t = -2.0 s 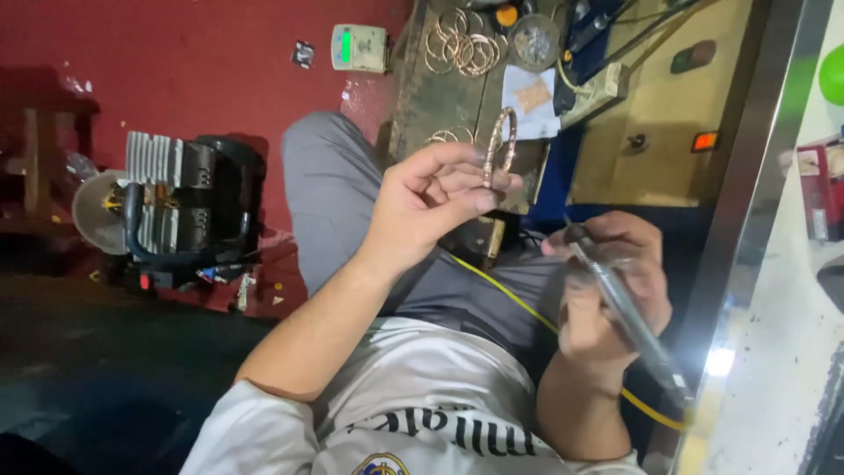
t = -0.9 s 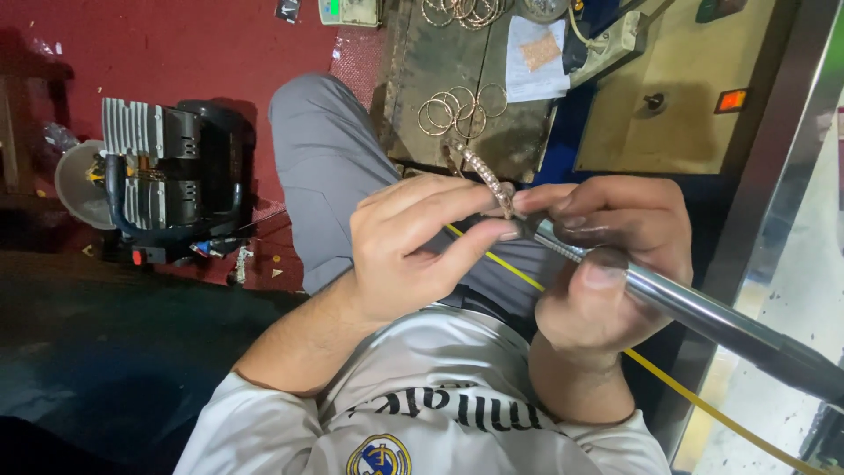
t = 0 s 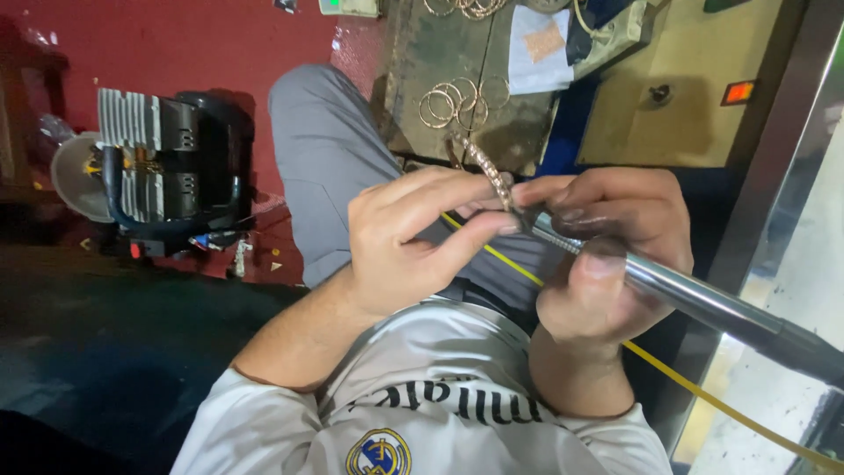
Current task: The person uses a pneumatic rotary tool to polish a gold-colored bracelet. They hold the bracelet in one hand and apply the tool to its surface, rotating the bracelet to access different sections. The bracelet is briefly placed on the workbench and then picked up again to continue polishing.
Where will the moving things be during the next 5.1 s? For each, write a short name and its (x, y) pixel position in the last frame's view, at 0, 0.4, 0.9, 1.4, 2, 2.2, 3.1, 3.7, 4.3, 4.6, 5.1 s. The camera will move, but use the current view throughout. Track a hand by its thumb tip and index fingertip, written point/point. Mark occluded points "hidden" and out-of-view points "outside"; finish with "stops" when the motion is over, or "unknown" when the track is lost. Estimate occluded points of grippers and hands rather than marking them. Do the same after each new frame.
gold patterned bracelet: (485, 172) (484, 170) (466, 178) (455, 173) (454, 175) (482, 173) (422, 96) (426, 82) (421, 37) (421, 42) (432, 72)
silver pneumatic rotary tool with yellow hose: (686, 294) (692, 302) (677, 295) (678, 290) (663, 282) (666, 289) (555, 317) (547, 319) (537, 317) (539, 312) (570, 311)
left hand: (514, 215)/(497, 192) (511, 216)/(494, 194) (508, 213)/(489, 196) (505, 210)/(481, 194) (501, 207)/(480, 194) (493, 201)/(483, 179) (430, 113)/(423, 106) (435, 102)/(426, 80) (424, 68)/(416, 41) (417, 63)/(416, 47) (436, 93)/(436, 76)
right hand: (599, 256)/(575, 220) (601, 252)/(572, 222) (589, 239)/(568, 217) (580, 235)/(560, 214) (569, 230)/(549, 212) (599, 246)/(575, 225) (534, 303)/(517, 269) (511, 296)/(503, 268) (508, 298)/(503, 272) (505, 294)/(500, 266) (542, 299)/(507, 266)

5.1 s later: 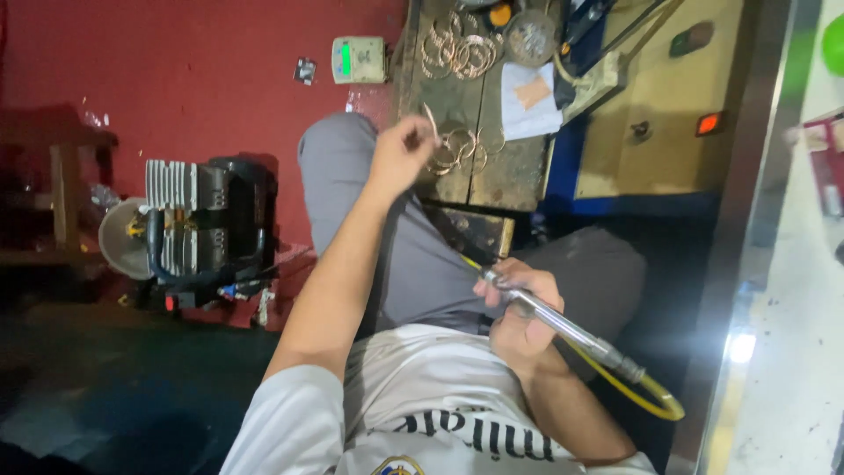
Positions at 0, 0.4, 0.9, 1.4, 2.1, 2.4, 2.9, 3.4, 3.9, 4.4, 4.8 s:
gold patterned bracelet: (430, 125) (437, 169) (480, 250) (368, 75) (471, 201) (469, 188) (458, 184) (428, 171) (425, 169) (429, 171) (494, 210)
silver pneumatic rotary tool with yellow hose: (561, 325) (636, 283) (694, 322) (676, 318) (679, 329) (673, 303) (566, 303) (556, 314) (562, 335) (629, 292) (713, 326)
left hand: (434, 143)/(434, 129) (445, 180)/(443, 169) (474, 249)/(479, 245) (363, 87)/(374, 84) (489, 238)/(477, 199) (479, 223)/(476, 206) (453, 205)/(456, 189) (424, 176)/(400, 139) (423, 179)/(420, 170) (433, 185)/(431, 171) (513, 251)/(505, 220)
right hand: (532, 315)/(502, 289) (553, 248)/(550, 264) (619, 282)/(603, 248) (650, 301)/(640, 271) (607, 265)/(626, 235) (573, 286)/(568, 258) (540, 261)/(528, 256) (528, 270)/(514, 269) (516, 283)/(501, 275) (553, 256)/(535, 242) (663, 340)/(647, 272)

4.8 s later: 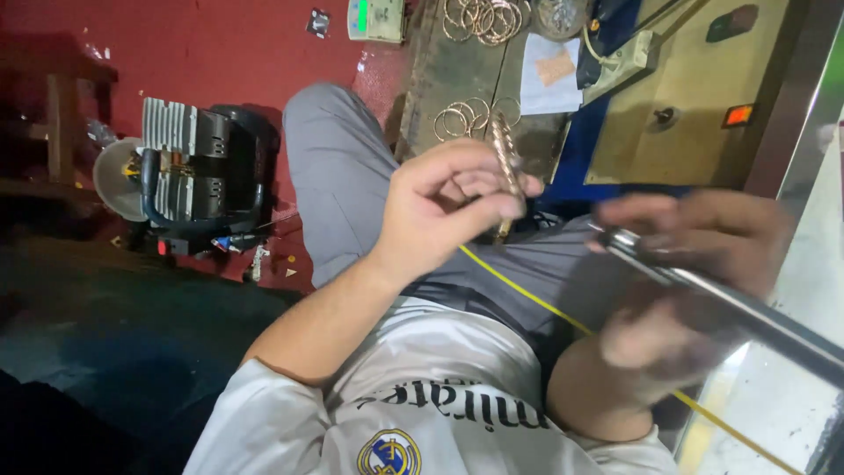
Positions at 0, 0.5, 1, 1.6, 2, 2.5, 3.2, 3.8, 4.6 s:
gold patterned bracelet: (506, 161) (521, 192) (515, 200) (514, 195) (515, 190) (513, 180) (507, 178) (509, 178) (499, 184)
silver pneumatic rotary tool with yellow hose: (729, 298) (681, 318) (679, 319) (667, 319) (697, 319) (681, 318) (668, 276) (633, 273) (630, 274)
left hand: (520, 208)/(517, 173) (531, 245)/(517, 209) (529, 247)/(518, 217) (523, 239)/(516, 220) (518, 243)/(513, 213) (506, 234)/(502, 188) (513, 235)/(504, 194) (508, 229)/(503, 200) (509, 231)/(500, 207)
right hand: (674, 307)/(662, 240) (627, 287)/(602, 252) (625, 286)/(596, 255) (613, 287)/(588, 255) (677, 304)/(629, 260) (622, 302)/(641, 255) (605, 248)/(587, 231) (589, 250)/(580, 235) (584, 248)/(571, 228)

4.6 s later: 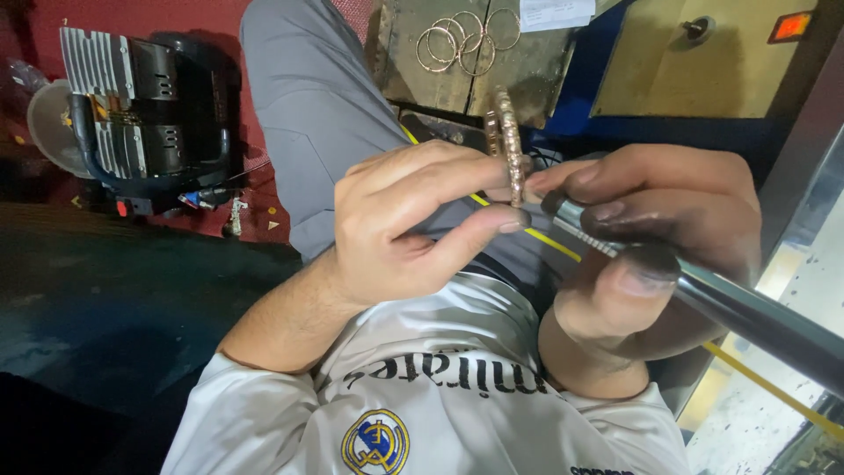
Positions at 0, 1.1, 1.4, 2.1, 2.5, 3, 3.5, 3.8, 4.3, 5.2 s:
gold patterned bracelet: (506, 145) (466, 151) (463, 153) (463, 151) (472, 147) (484, 142) (489, 139) (480, 139) (491, 141) (485, 147)
silver pneumatic rotary tool with yellow hose: (705, 290) (689, 287) (695, 288) (699, 286) (709, 292) (704, 292) (703, 293) (701, 290) (697, 290) (686, 287)
left hand: (520, 210)/(507, 178) (518, 200)/(498, 178) (520, 197)/(496, 174) (517, 193)/(494, 175) (514, 197)/(499, 179) (512, 206)/(496, 178) (510, 199)/(497, 178) (507, 195)/(497, 181) (510, 204)/(495, 177) (513, 206)/(493, 178)
right hand: (648, 264)/(606, 208) (621, 250)/(604, 196) (623, 255)/(598, 200) (615, 246)/(584, 200) (632, 251)/(587, 208) (627, 259)/(595, 209) (631, 259)/(588, 207) (625, 262)/(592, 208) (631, 259)/(591, 211) (612, 251)/(575, 211)

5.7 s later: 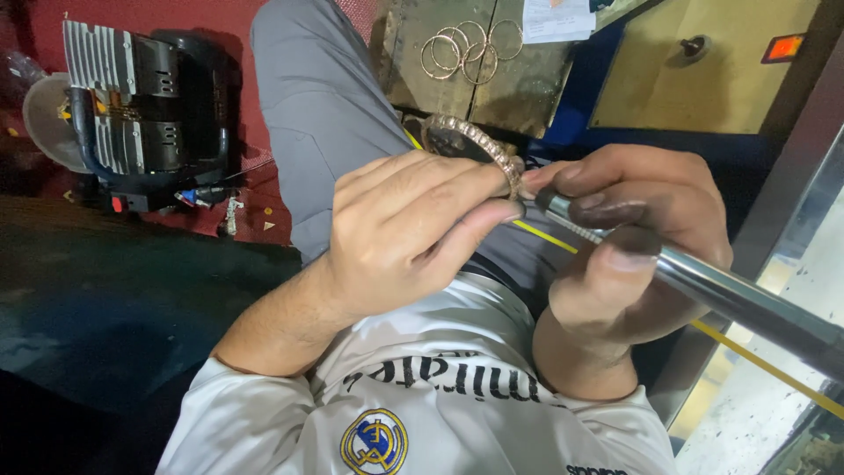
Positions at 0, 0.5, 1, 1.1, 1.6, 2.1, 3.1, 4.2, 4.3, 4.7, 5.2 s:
gold patterned bracelet: (475, 152) (471, 149) (481, 146) (485, 146) (491, 149) (475, 151) (480, 147) (509, 197) (517, 189) (523, 162) (562, 186)
silver pneumatic rotary tool with yellow hose: (692, 278) (708, 278) (703, 284) (709, 283) (701, 286) (708, 289) (706, 286) (610, 230) (611, 228) (598, 229) (687, 250)
left hand: (518, 201)/(501, 180) (522, 197)/(504, 179) (514, 205)/(500, 183) (515, 205)/(502, 182) (515, 206)/(499, 183) (515, 205)/(501, 182) (517, 206)/(500, 179) (468, 214)/(481, 194) (466, 189)/(484, 153) (336, 36)/(333, 5) outside
right hand: (628, 247)/(590, 208) (625, 231)/(585, 202) (630, 235)/(579, 202) (628, 241)/(586, 202) (638, 241)/(582, 209) (627, 239)/(579, 206) (623, 243)/(585, 206) (569, 171)/(577, 161) (574, 174)/(589, 167) (567, 173)/(578, 163) (650, 204)/(658, 196)

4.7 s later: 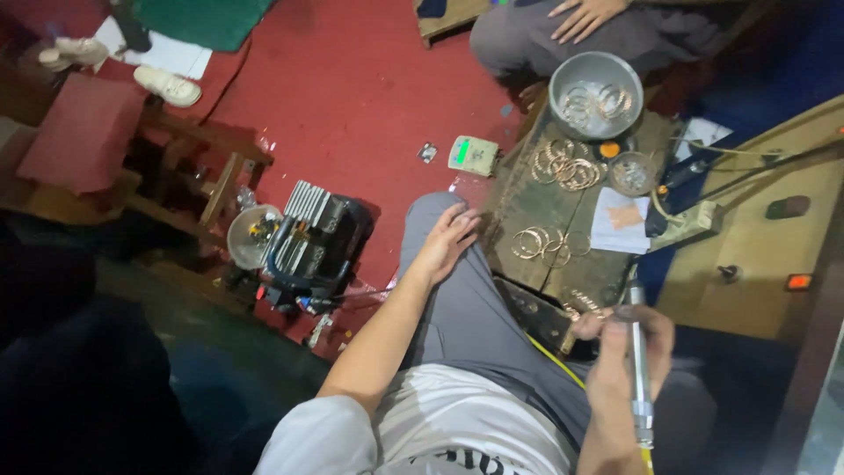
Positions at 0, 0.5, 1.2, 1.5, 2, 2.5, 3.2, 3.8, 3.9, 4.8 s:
gold patterned bracelet: (584, 307) (608, 316) (573, 292) (565, 283) (561, 289) (549, 286) (563, 288) (570, 290) (571, 290) (555, 288)
silver pneumatic rotary tool with yellow hose: (640, 365) (695, 372) (717, 348) (697, 361) (685, 364) (690, 366) (692, 362) (687, 370) (686, 370) (671, 358)
left hand: (465, 220)/(465, 204) (337, 138)/(359, 65) (578, 331)/(573, 310) (571, 325)/(565, 295) (577, 331)/(565, 297) (576, 322)/(567, 304) (572, 325)/(571, 300) (570, 325)/(569, 305) stops
right hand: (614, 319)/(623, 316) (665, 335)/(673, 335) (698, 334)/(707, 303) (669, 345)/(634, 339) (642, 335)/(615, 337) (645, 330)/(617, 333) (652, 341)/(630, 322) (642, 335)/(621, 333) (644, 334)/(620, 334) (644, 329)/(625, 323)

